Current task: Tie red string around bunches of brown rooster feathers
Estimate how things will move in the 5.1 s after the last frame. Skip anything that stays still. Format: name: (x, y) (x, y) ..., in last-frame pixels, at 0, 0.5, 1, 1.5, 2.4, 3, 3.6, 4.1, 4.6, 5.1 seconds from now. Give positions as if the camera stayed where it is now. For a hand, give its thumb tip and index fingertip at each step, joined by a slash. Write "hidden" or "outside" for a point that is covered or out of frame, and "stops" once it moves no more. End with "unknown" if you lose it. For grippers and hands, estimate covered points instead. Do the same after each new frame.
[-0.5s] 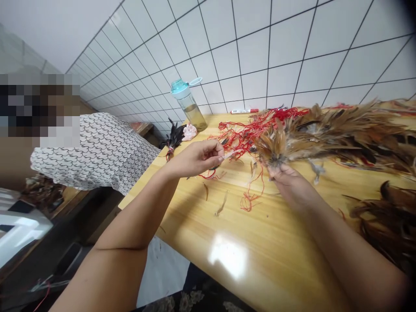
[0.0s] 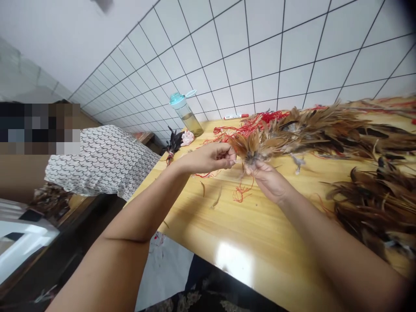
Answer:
small bunch of brown rooster feathers: (249, 149) (248, 151) (258, 145) (263, 142) (252, 154) (256, 158) (254, 149) stops
left hand: (234, 165)/(232, 164) (223, 164)/(219, 163) (194, 162)/(197, 163) (222, 152)/(222, 155) (247, 168)/(246, 173) (250, 168)/(249, 172) (248, 163)/(247, 168) (250, 169)/(252, 174) (248, 165)/(249, 170) (247, 160)/(249, 162)
right hand: (245, 170)/(248, 171) (244, 172)/(245, 170) (254, 164)/(259, 164) (259, 159)/(264, 161) (257, 163)/(257, 170) (258, 172)/(256, 176) (254, 163)/(255, 167) (250, 169)/(258, 169) (247, 168)/(253, 166) (248, 166)/(253, 167)

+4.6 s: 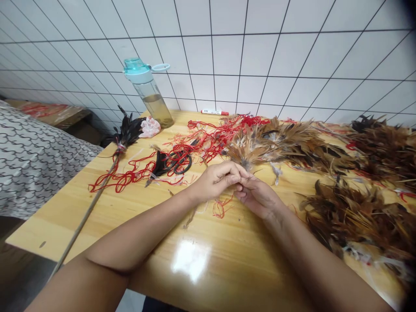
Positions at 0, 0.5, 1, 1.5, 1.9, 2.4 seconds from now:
left hand: (239, 178)/(238, 184) (237, 171)/(238, 172) (235, 166)/(231, 168) (235, 173)/(240, 174) (241, 182)/(246, 181) (224, 158)/(225, 155)
right hand: (235, 179)/(239, 176) (236, 178)/(239, 177) (237, 178)/(239, 176) (235, 181)/(239, 178) (234, 181)/(240, 178) (242, 174)/(246, 170)

